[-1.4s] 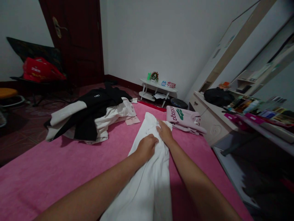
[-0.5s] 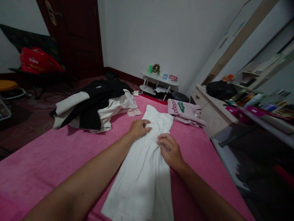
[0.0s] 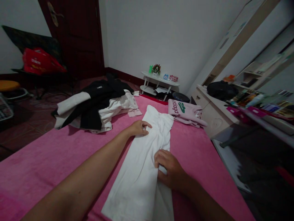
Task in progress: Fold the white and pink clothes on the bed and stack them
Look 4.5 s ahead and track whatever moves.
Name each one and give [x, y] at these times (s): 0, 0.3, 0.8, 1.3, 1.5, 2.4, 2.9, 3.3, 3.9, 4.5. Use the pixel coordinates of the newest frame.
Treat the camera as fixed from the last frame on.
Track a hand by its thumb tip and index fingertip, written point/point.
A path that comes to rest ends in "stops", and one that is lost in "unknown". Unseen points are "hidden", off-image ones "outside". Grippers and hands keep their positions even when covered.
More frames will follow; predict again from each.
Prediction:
white trousers: [146, 160] [146, 160] [147, 159] [147, 162] [147, 164] [150, 164] [150, 164] [150, 162] [160, 149] [154, 140]
left hand: [148, 133]/[151, 128] [147, 133]/[151, 128] [148, 132]/[151, 129] [148, 136]/[153, 131] [143, 149]/[152, 141] [147, 185]/[153, 184] [132, 174]/[142, 177] [131, 171]/[143, 177] [152, 139]/[150, 142] [148, 121]/[145, 112]
right hand: [160, 170]/[159, 170] [167, 180]/[165, 178] [162, 143]/[161, 142] [169, 150]/[168, 151] [167, 164]/[162, 158] [176, 209]/[167, 207] [179, 206]/[163, 203] [164, 191]/[156, 189] [179, 142]/[172, 137] [168, 126]/[169, 126]

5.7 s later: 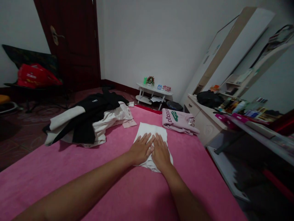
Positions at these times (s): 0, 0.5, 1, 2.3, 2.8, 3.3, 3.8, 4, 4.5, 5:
white trousers: [152, 144] [150, 145] [153, 146] [186, 131] [189, 137] stops
left hand: [154, 147]/[155, 136] [145, 144]/[140, 133] [143, 147]/[142, 140] [150, 150]/[155, 152] [147, 138]/[147, 141] [139, 135]/[135, 140] [142, 136]/[142, 137] [143, 138]/[145, 139] [150, 142]/[150, 144] [152, 144]/[152, 148]
right hand: [154, 146]/[153, 135] [158, 144]/[165, 135] [159, 145]/[168, 137] [194, 136]/[188, 129] [192, 140]/[189, 135] [159, 147]/[156, 137] [155, 144]/[154, 141] [152, 145]/[150, 145] [154, 146]/[150, 145] [154, 146]/[150, 145]

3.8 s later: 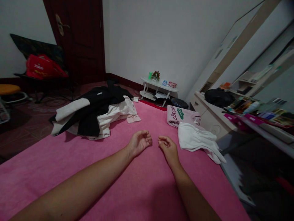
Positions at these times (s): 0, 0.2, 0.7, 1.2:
left hand: [147, 133]/[147, 134] [148, 134]/[150, 135] [155, 139]/[155, 141] [157, 141]/[157, 145]
right hand: [160, 141]/[159, 138] [157, 142]/[155, 142] stops

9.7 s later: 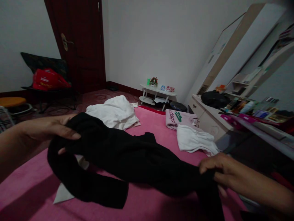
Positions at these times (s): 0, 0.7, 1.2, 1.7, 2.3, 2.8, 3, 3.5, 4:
black sweater with white panels: [136, 160] [156, 141] [157, 140] [152, 153] [147, 161] [155, 173] [154, 173] [153, 173] [150, 168]
left hand: [85, 111]/[84, 117] [130, 152]/[140, 143] [147, 162]/[151, 160] [162, 158]/[163, 155] [128, 160]/[134, 150] [127, 158]/[134, 154] unknown

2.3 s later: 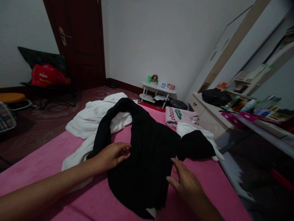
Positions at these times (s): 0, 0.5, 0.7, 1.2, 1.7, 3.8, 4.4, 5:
black sweater with white panels: [146, 158] [153, 170] [152, 170] [151, 169] [149, 165] [140, 176] [148, 162] [150, 162]
right hand: [171, 176]/[170, 159] [197, 178]/[189, 166] unknown

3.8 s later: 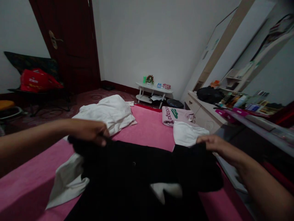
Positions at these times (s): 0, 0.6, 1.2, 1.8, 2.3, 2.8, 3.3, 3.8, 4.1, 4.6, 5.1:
black sweater with white panels: [138, 178] [146, 164] [148, 162] [146, 162] [148, 164] [145, 164] [145, 165] [147, 164] [148, 163] [149, 160] [150, 152]
right hand: [201, 147]/[199, 148] [185, 147]/[180, 146] [199, 136]/[198, 132] [161, 138]/[159, 134] [197, 140]/[204, 135] [167, 170]/[164, 164] [185, 143]/[186, 139] [193, 149]/[193, 147] [178, 130]/[178, 122] [173, 125]/[176, 128] [172, 119]/[179, 110]

